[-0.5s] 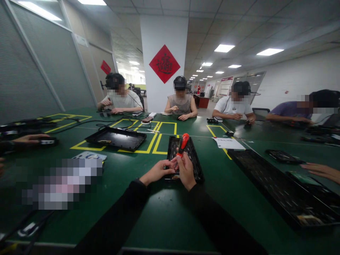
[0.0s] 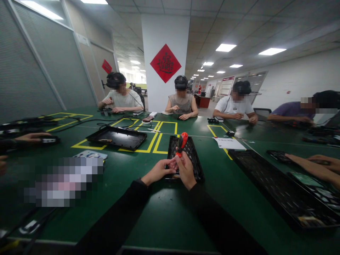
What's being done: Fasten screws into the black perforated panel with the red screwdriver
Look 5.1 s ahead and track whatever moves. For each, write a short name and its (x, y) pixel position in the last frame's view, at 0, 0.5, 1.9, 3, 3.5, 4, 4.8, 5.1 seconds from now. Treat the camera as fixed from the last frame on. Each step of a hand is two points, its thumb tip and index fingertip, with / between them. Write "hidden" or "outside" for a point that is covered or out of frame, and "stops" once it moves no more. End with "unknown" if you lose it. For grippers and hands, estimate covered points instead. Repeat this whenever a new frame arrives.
right hand: (178, 157)/(176, 155) (179, 157)/(177, 155) (177, 158)/(176, 156) (178, 157)/(178, 152) (179, 157)/(179, 152) (177, 157)/(177, 154) (177, 158)/(178, 151) (176, 159)/(180, 148)

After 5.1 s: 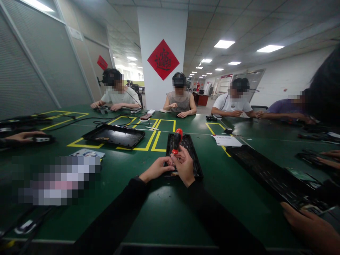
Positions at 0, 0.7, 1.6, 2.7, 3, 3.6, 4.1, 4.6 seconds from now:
right hand: (174, 156)/(179, 145) (175, 156)/(179, 146) (179, 153)/(179, 148) (179, 152)/(179, 149) (181, 152)/(180, 149) (178, 154)/(174, 153) (178, 153)/(178, 148) (177, 154)/(176, 148)

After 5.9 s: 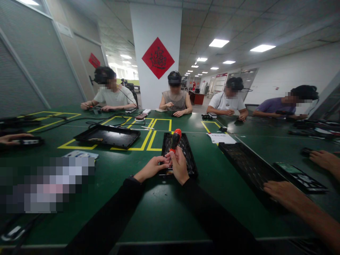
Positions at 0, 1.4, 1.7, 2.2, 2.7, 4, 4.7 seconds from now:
left hand: (169, 165)/(169, 166) (166, 159)/(167, 170) (167, 159)/(168, 164) (169, 165)/(170, 166) stops

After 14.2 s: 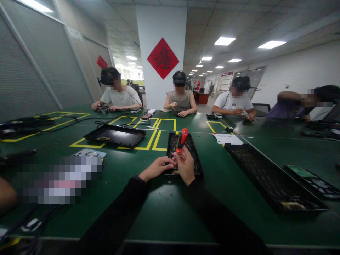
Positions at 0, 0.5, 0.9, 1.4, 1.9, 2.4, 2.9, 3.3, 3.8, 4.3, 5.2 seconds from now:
red and black screwdriver: (181, 144) (179, 143) (179, 143) (179, 144) (176, 144) (177, 143) (178, 144) (181, 144) (182, 145) (180, 144) (189, 147)
left hand: (174, 166)/(176, 166) (175, 166)/(174, 166) (175, 166)/(173, 166) (175, 167)/(174, 167) (175, 167)/(172, 167) (174, 167)/(172, 167) (175, 167)/(175, 167) (176, 168)/(173, 167) (176, 167)/(173, 167) (176, 167)/(175, 167) (171, 158)/(173, 169)
right hand: (177, 154)/(179, 145) (175, 155)/(176, 149) (176, 154)/(177, 148) (174, 155)/(174, 151) (174, 155)/(176, 150) (173, 156)/(174, 150) (175, 156)/(175, 149) (176, 155)/(176, 151) (177, 154)/(176, 150) (175, 156)/(179, 147) (183, 152)/(186, 144)

